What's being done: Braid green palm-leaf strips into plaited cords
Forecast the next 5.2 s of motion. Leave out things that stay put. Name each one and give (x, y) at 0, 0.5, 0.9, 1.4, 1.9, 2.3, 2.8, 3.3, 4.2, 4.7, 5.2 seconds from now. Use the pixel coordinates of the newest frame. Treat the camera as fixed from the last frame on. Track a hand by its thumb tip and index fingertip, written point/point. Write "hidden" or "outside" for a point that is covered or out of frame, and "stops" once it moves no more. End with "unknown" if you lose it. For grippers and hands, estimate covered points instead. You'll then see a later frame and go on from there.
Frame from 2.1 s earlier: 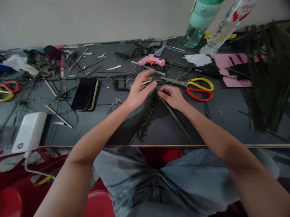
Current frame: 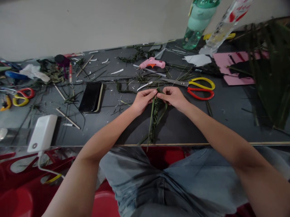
braided green palm-leaf cord: (154, 117) (154, 118) (153, 119) (149, 120) (147, 119) (144, 119) (144, 119) (145, 119) (147, 117) (146, 117) (143, 113)
left hand: (158, 91)/(159, 92) (159, 94)/(158, 91) (158, 94)/(159, 91) (159, 97)/(156, 94) (160, 100)/(157, 96) (158, 101)/(157, 96) (158, 97)/(156, 95) (155, 94)/(154, 89) (158, 94)/(154, 87) (156, 92)/(154, 87) (145, 86)/(144, 83)
right hand: (155, 97)/(165, 98) (152, 99)/(162, 101) (161, 92)/(161, 92) (160, 101)/(154, 100) (158, 97)/(157, 97) (156, 97)/(155, 96) (154, 92)/(162, 103) (156, 91)/(156, 91) (157, 91)/(156, 91) (155, 91)/(156, 91) (159, 96)/(158, 94)

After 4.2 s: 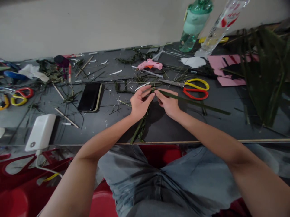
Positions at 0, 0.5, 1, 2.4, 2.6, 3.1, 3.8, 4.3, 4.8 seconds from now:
braided green palm-leaf cord: (145, 116) (144, 116) (141, 112) (146, 117) (146, 117) (144, 116) (144, 117) (139, 113) (140, 113)
left hand: (156, 94)/(152, 87) (153, 92)/(152, 87) (143, 87)/(142, 84) (157, 93)/(155, 90) (156, 94)/(155, 91) (153, 91)/(152, 89) (158, 98)/(157, 94) (151, 87)/(147, 81) (151, 87)/(149, 84)
right hand: (154, 91)/(153, 91) (152, 91)/(154, 91) (155, 95)/(155, 94) (157, 86)/(154, 86) (157, 87)/(158, 84) (159, 89)/(154, 92) (161, 87)/(162, 100) (152, 98)/(158, 108) (155, 90)/(154, 92)

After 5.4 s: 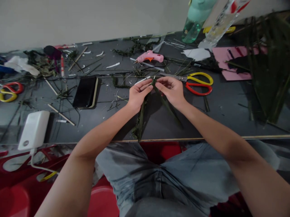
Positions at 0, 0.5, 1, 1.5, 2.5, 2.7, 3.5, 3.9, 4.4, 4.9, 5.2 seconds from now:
braided green palm-leaf cord: (141, 110) (141, 112) (141, 112) (141, 112) (143, 112) (143, 112) (144, 112) (142, 111) (143, 111) (146, 115) (145, 115)
left hand: (154, 87)/(152, 80) (156, 91)/(155, 81) (155, 91)/(155, 79) (156, 92)/(156, 80) (156, 89)/(154, 80) (156, 89)/(153, 80) (156, 89)/(154, 81) (154, 85)/(152, 80) (152, 85)/(147, 81) (157, 89)/(143, 88) (159, 89)/(157, 85)
right hand: (154, 85)/(155, 83) (156, 87)/(154, 85) (156, 87)/(153, 85) (157, 89)/(153, 87) (153, 86)/(157, 87) (152, 86)/(157, 88) (153, 87)/(155, 84) (154, 87)/(156, 77) (152, 94)/(156, 84) (153, 85)/(154, 86) (155, 85)/(156, 86)

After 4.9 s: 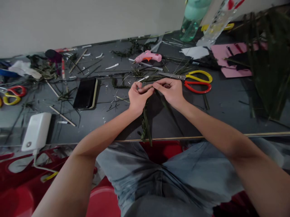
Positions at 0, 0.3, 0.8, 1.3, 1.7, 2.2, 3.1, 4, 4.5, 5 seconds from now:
left hand: (155, 89)/(140, 88) (157, 88)/(155, 85) (151, 83)/(150, 79) (148, 81)/(147, 78) (152, 84)/(149, 79) (155, 89)/(156, 84) (151, 85)/(150, 84) (153, 86)/(153, 82) (156, 87)/(156, 84) (156, 89)/(155, 87)
right hand: (151, 84)/(152, 85) (152, 84)/(154, 85) (149, 87)/(154, 90) (150, 89)/(155, 93) (150, 87)/(154, 87) (151, 84)/(154, 87) (153, 90)/(154, 95) (155, 87)/(153, 88) (154, 89)/(153, 93) (154, 91)/(153, 94)

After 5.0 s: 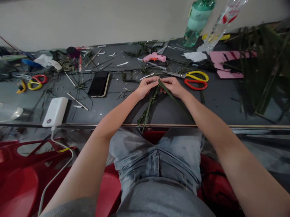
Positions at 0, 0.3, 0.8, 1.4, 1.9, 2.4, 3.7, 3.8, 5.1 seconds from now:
braided green palm-leaf cord: (150, 103) (164, 104) (157, 104) (154, 102) (154, 101) (155, 102) (151, 102) (151, 103) (148, 104)
left hand: (161, 83)/(160, 81) (160, 82)/(160, 79) (160, 82)/(159, 82) (156, 79)/(155, 78) (156, 81)/(155, 77) (158, 84)/(158, 78) (157, 84)/(157, 79) stops
right hand: (159, 83)/(157, 87) (160, 82)/(160, 87) (156, 84)/(160, 85) (154, 81)/(156, 75) (158, 79)/(159, 76) (155, 81)/(159, 84) (159, 86)/(156, 82) (159, 86)/(156, 85) (157, 75)/(159, 88)

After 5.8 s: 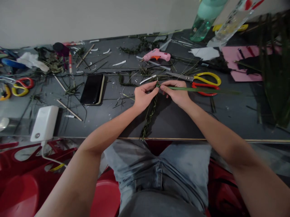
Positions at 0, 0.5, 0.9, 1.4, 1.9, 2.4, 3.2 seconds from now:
braided green palm-leaf cord: (150, 112) (152, 113) (151, 112) (150, 112) (150, 112) (151, 115) (151, 106)
left hand: (160, 88)/(159, 82) (161, 88)/(161, 82) (159, 87)/(160, 82) (158, 86)/(158, 83) (158, 86)/(158, 83) (163, 90)/(163, 86) (154, 80)/(154, 78)
right hand: (158, 87)/(159, 87) (158, 87)/(159, 87) (158, 86)/(159, 87) (158, 87)/(158, 86) (158, 89)/(157, 88) (162, 87)/(164, 90) (171, 82)/(166, 77)

